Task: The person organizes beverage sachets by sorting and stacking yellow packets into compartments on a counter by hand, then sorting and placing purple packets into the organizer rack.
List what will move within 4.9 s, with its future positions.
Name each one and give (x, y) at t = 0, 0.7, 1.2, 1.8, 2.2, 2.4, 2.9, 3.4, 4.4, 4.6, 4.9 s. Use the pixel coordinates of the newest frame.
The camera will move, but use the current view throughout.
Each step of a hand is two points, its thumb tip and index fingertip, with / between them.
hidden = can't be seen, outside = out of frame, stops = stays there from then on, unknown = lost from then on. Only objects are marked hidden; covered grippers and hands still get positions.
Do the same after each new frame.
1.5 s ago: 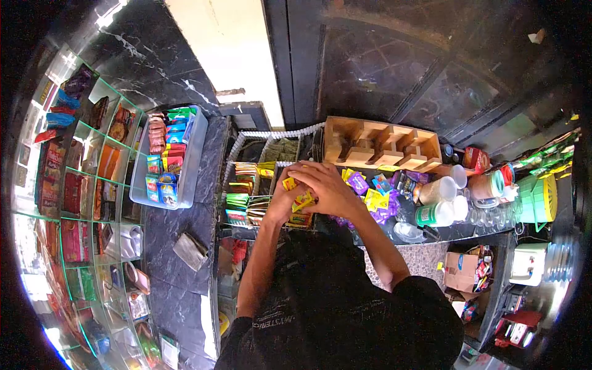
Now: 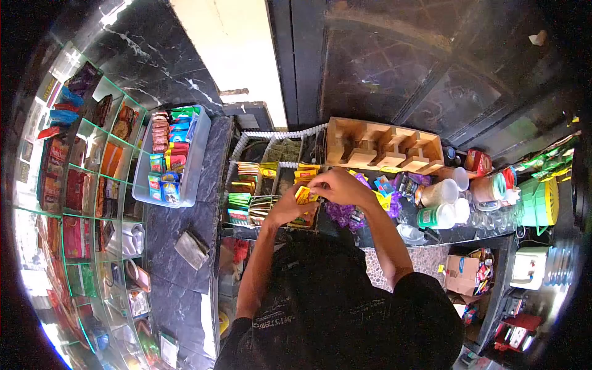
stack of yellow sachets: (304, 194) (274, 171) (264, 171) (265, 171) (264, 170) (263, 171) (264, 173) (268, 171) (266, 180) (266, 174) (266, 175)
left hand: (318, 207)/(315, 188) (270, 178)/(273, 176) (261, 182)/(255, 174) (267, 182)/(262, 174) (266, 180)/(267, 177) (265, 178)/(263, 172) (251, 173)/(251, 171) (272, 178)/(257, 156) (248, 175)/(262, 172) (250, 178)/(260, 176) (256, 176)/(264, 175)
right hand: (314, 191)/(312, 188) (285, 170)/(285, 165) (270, 172)/(269, 170) (274, 174)/(272, 173) (269, 172)/(268, 172) (270, 172)/(268, 171) (268, 170)/(270, 168) (278, 166)/(276, 169) (267, 179)/(274, 178) (268, 174)/(271, 173) (272, 176)/(274, 175)

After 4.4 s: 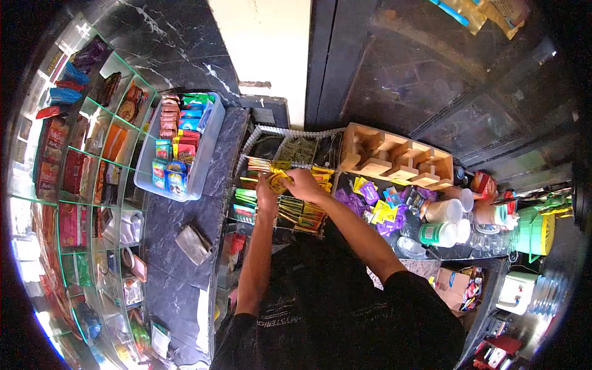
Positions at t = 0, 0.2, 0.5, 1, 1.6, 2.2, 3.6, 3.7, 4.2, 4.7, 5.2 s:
stack of yellow sachets: (278, 180) (277, 173) (277, 173) (276, 167) (276, 168) (277, 168) (279, 169) (280, 168) stops
left hand: (259, 173)/(274, 171) (261, 176)/(271, 174) (267, 174)/(275, 173) (271, 173)/(272, 174) (267, 169)/(276, 165) (264, 168)/(274, 165) (276, 173)/(276, 170) (272, 171)/(274, 167) (274, 170)/(275, 166) (274, 175)/(273, 178) (269, 173)/(274, 172)
right hand: (280, 180)/(287, 179) (281, 174)/(284, 174) (284, 176)/(286, 175) (277, 178)/(281, 177) (282, 170)/(285, 171) (284, 166)/(282, 161) (342, 205)/(343, 198) (341, 205)/(342, 198) (346, 205)/(346, 198) (381, 208)/(384, 203) (373, 226)/(384, 206)

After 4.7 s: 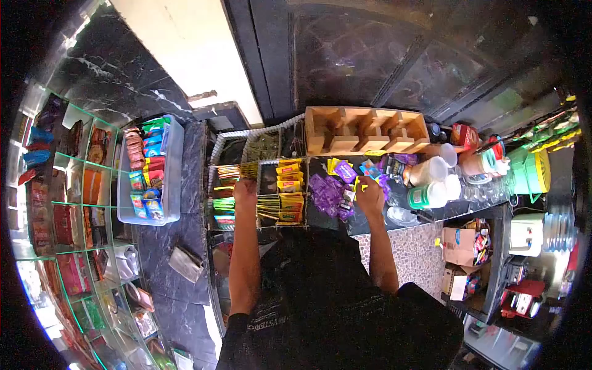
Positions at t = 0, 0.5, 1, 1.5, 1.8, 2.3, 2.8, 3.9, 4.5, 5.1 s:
stack of yellow sachets: (361, 186) (363, 188) (363, 181) (318, 185) (306, 176) (302, 188) (286, 189) (285, 195) (302, 185) (299, 181)
left hand: (245, 178)/(244, 182) (240, 177)/(245, 175) (239, 180)/(233, 179) (315, 182)/(321, 184) (299, 174)/(307, 172) (294, 187)/(294, 185) (288, 190)/(290, 174) (290, 185)/(291, 180) (306, 182)/(308, 177) (304, 186)/(306, 181)
right hand: (357, 184)/(360, 179) (357, 203)/(363, 181) (369, 182)/(370, 178) (332, 176)/(333, 170) (305, 195)/(304, 168) (327, 182)/(327, 176) (341, 178)/(348, 161) (341, 179)/(347, 169) (333, 169)/(324, 166) (320, 169)/(312, 160)

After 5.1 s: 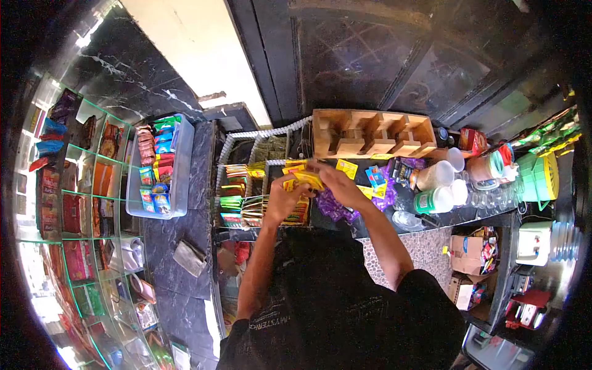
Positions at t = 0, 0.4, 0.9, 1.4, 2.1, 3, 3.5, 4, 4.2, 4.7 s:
stack of yellow sachets: (303, 181) (292, 179) (294, 186) (284, 190) (287, 190) (296, 198) (265, 194) (243, 176) (248, 176) (249, 176)
left hand: (307, 185)/(310, 181) (297, 177)/(299, 176) (272, 169)/(288, 161) (276, 180)/(275, 163) (302, 191)/(304, 185) (312, 209)/(308, 203) (279, 203)/(277, 193) (246, 189)/(247, 185) (248, 190)/(249, 185) (253, 182)/(257, 179)
right hand: (323, 169)/(316, 160) (325, 167)/(328, 164) (301, 186)/(314, 197) (291, 204)/(304, 204) (300, 212)/(290, 178) (295, 196)/(294, 190) (272, 188)/(272, 182) (247, 174)/(251, 171) (254, 175)/(256, 173) (252, 177)/(254, 177)

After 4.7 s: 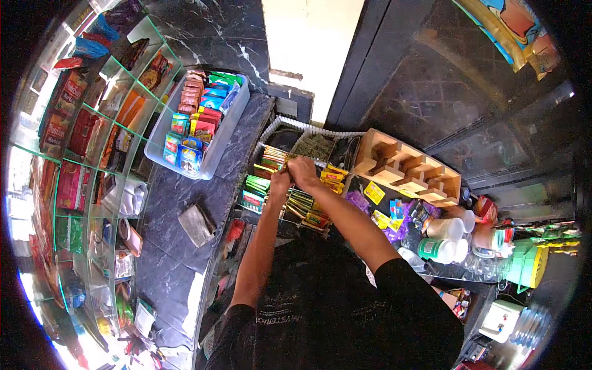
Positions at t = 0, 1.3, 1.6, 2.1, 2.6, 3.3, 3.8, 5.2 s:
bunch of yellow sachets: (375, 192) (375, 192) (375, 192) (375, 192) (374, 193) (353, 186) (349, 179) (336, 192)
left hand: (286, 171)/(291, 171) (289, 165)/(288, 167) (287, 167)/(287, 170) (292, 169)/(295, 169) (289, 170)/(290, 167) (350, 184)/(353, 186) (345, 180)/(349, 181) (338, 193)/(350, 178)
right hand: (291, 168)/(293, 168) (316, 166)/(320, 155) (367, 183)/(370, 178) (382, 204)/(386, 198) (371, 201)/(379, 193) (363, 193)/(360, 191) (358, 190)/(368, 170) (380, 226)/(387, 212)

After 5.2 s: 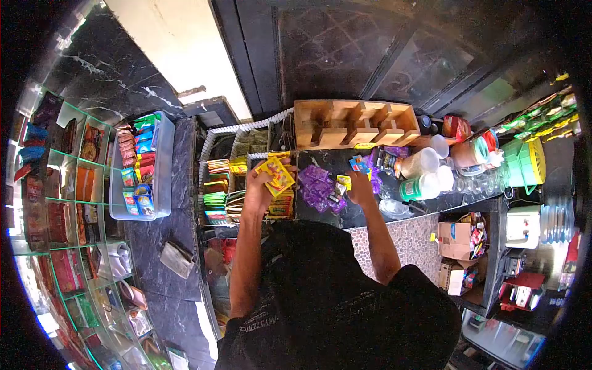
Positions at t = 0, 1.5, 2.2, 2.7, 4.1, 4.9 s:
bunch of yellow sachets: (275, 176) (284, 172) (283, 167) (273, 171) (282, 180) (274, 184)
left hand: (273, 176)/(280, 157) (288, 171)/(289, 167) (273, 163)/(278, 162) (270, 158)/(272, 147) (294, 181)/(288, 159) (294, 195)/(290, 196)
right hand: (346, 189)/(347, 173) (311, 155)/(309, 146) (306, 161)/(307, 154) (284, 173)/(289, 160) (290, 198)/(275, 163) (284, 180)/(283, 176)

